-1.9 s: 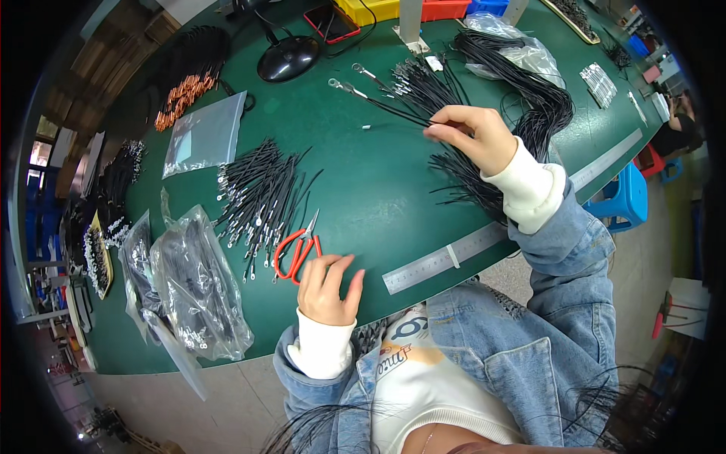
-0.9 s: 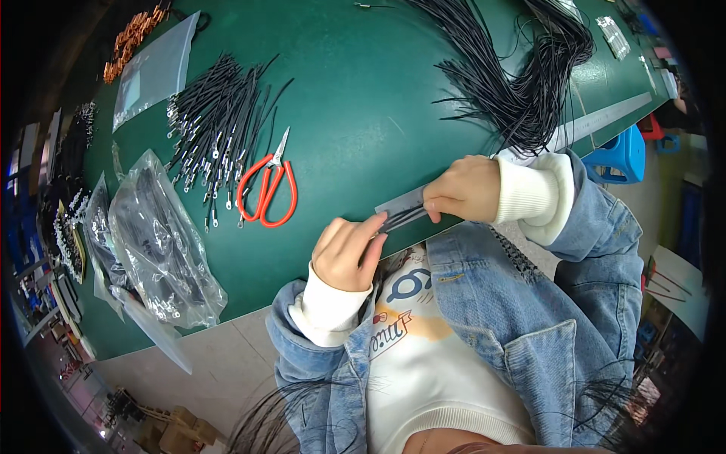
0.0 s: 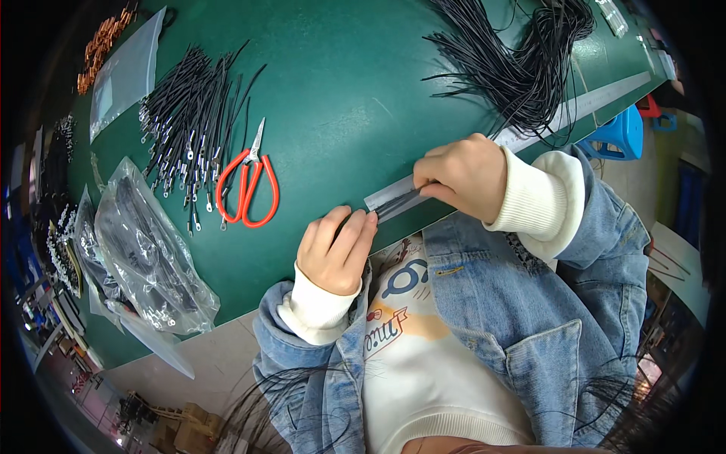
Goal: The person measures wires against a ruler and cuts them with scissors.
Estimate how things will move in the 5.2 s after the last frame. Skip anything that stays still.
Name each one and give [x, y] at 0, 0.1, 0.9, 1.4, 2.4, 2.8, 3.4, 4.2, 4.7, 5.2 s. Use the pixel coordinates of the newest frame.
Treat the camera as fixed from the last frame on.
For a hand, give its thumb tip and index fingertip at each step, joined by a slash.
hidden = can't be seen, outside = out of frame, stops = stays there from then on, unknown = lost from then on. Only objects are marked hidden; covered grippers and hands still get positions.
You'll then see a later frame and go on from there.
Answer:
bunch of black wires with ring terminals: [398, 202] [400, 201] [397, 205] [391, 211] [399, 207] [412, 202] [421, 199] stops
right hand: [423, 196]/[432, 192] [426, 190]/[427, 180] [426, 196]/[440, 188] [417, 199]/[428, 192] [432, 197]/[447, 187] [455, 188]/[463, 181] [473, 181]/[480, 178] [472, 182]/[479, 178] [473, 177]/[482, 177] [476, 175]/[484, 176]

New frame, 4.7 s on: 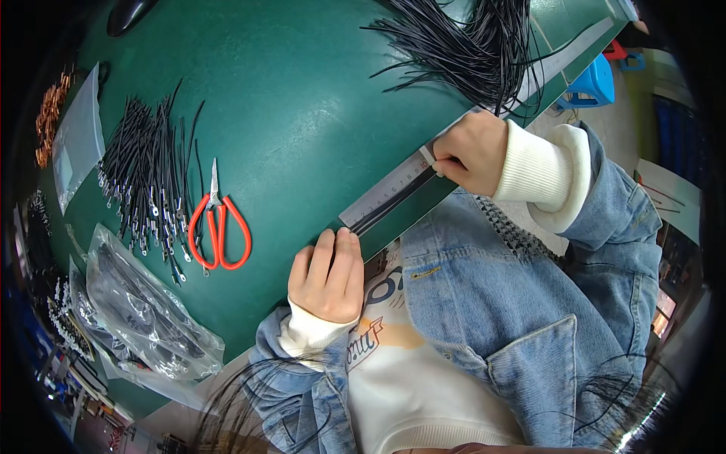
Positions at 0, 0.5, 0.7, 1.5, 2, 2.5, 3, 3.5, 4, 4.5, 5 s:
red-handled scissors: [217, 213] [217, 213] [217, 213] [217, 213] [217, 213] [217, 213] [217, 213] [213, 269] [395, 182] [401, 178] [400, 178]
bunch of black wires with ring terminals: [396, 200] [396, 199] [396, 199] [390, 197] [391, 197] [391, 197] [387, 196] [322, 135] [318, 139] [317, 146] [316, 147]
right hand: [445, 166]/[455, 164] [448, 162]/[457, 162] [449, 161]/[456, 162] [441, 158]/[451, 166] [446, 165]/[453, 168] [443, 167]/[450, 167] [445, 166]/[452, 171] [415, 117]/[413, 130] [417, 119]/[410, 129] [418, 120]/[413, 130] [412, 123]/[409, 130]

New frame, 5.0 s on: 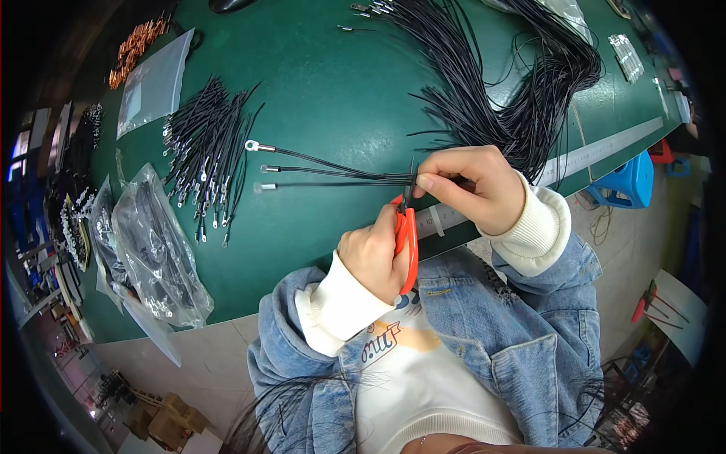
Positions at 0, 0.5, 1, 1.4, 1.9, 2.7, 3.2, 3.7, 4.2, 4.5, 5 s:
red-handled scissors: [406, 224] [403, 227] [301, 206] [312, 160] [270, 203] stops
bunch of black wires with ring terminals: [349, 177] [342, 178] [314, 171] hidden hidden hidden hidden hidden hidden hidden hidden
bunch of black wires with ring terminals: hidden hidden hidden hidden [389, 29] [378, 228] [374, 247] [378, 249] [373, 248] [374, 245] [383, 246]
left hand: [401, 234]/[400, 216] [402, 227]/[403, 223] [289, 221]/[289, 188] [306, 170]/[296, 163] [271, 214]/[259, 200] [363, 260]/[346, 219] [354, 256]/[352, 248] [355, 256]/[356, 252] [344, 259]/[346, 252] [346, 257]/[348, 250] [353, 262]/[355, 253]
right hand: [425, 183]/[423, 187] [420, 182]/[419, 186] [437, 225]/[440, 223] [439, 213]/[436, 204] [421, 42]/[428, 34] [408, 232]/[409, 233] [393, 248]/[394, 241] [401, 246]/[405, 246] [399, 245]/[402, 243] [399, 243]/[409, 235] [413, 240]/[417, 233]

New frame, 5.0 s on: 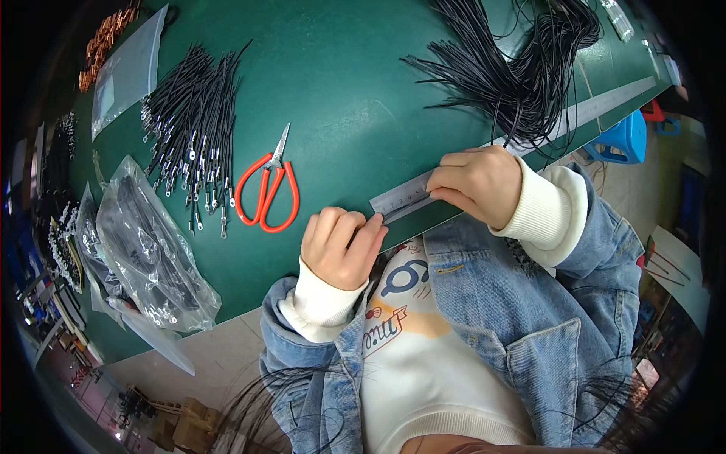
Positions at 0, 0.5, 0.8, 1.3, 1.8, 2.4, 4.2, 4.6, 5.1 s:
bunch of black wires with ring terminals: [406, 208] [402, 208] [404, 208] [403, 208] [404, 207] [407, 206] [430, 198] stops
right hand: [438, 197]/[442, 190] [436, 197]/[440, 195] [438, 196]/[445, 191] [440, 202]/[446, 197] [438, 199]/[446, 193] [444, 196]/[447, 192] [482, 179]/[491, 176] [484, 177]/[491, 175] [487, 174]/[492, 173]

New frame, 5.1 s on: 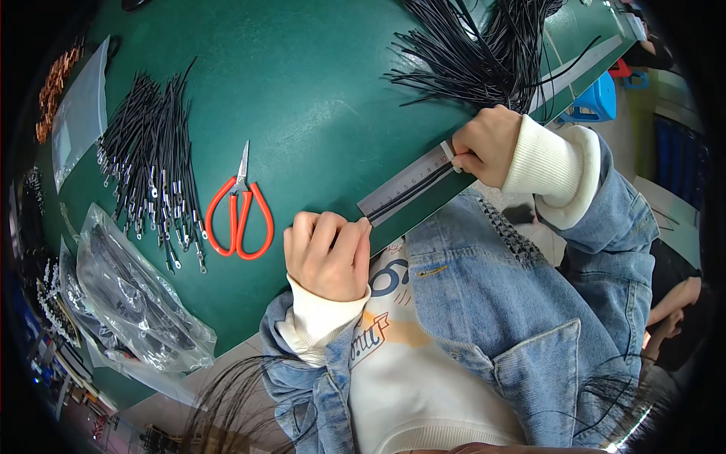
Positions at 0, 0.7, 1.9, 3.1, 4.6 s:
red-handled scissors: [240, 202] [240, 202] [404, 226] [424, 183] [243, 211]
bunch of black wires with ring terminals: [410, 192] [410, 192] [368, 139] [353, 144] hidden
left hand: [362, 231]/[361, 226] [362, 230]/[361, 225] [406, 244]/[402, 214] [419, 191]/[417, 177] [250, 227]/[230, 215]
right hand: [465, 158]/[470, 156] [462, 159]/[471, 156] [450, 127]/[449, 141] [437, 132]/[431, 133] outside

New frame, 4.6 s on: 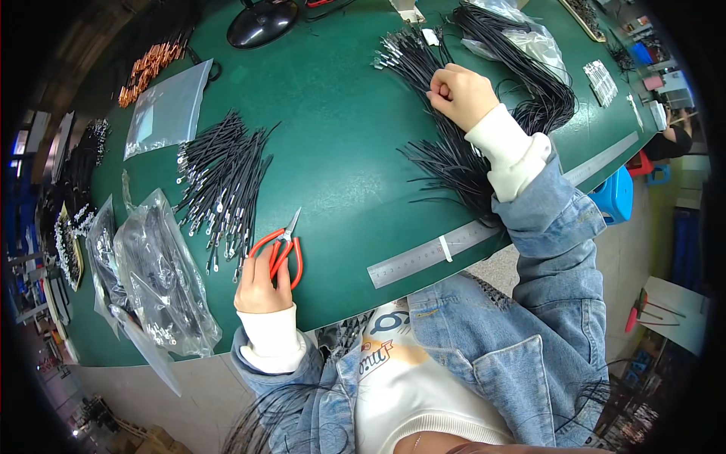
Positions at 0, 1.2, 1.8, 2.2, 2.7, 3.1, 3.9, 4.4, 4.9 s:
bunch of black wires with ring terminals: hidden [403, 72] [417, 128] [391, 281] [384, 226] [379, 230] [384, 213] [395, 227] [390, 275]
left hand: [283, 262]/[271, 247] [318, 271]/[313, 255] [329, 275]/[322, 256] [386, 294]/[386, 271] [341, 252]/[343, 244] [337, 246]/[338, 238] [332, 239]/[335, 235] [342, 266]/[345, 258] [372, 288]/[372, 275]
right hand: [424, 93]/[438, 90] [415, 89]/[425, 82] [454, 151]/[451, 189] [410, 279]/[416, 286] [454, 196]/[441, 181] [425, 225]/[419, 213] [502, 141]/[489, 142] [473, 115]/[474, 64] [412, 275]/[422, 276]

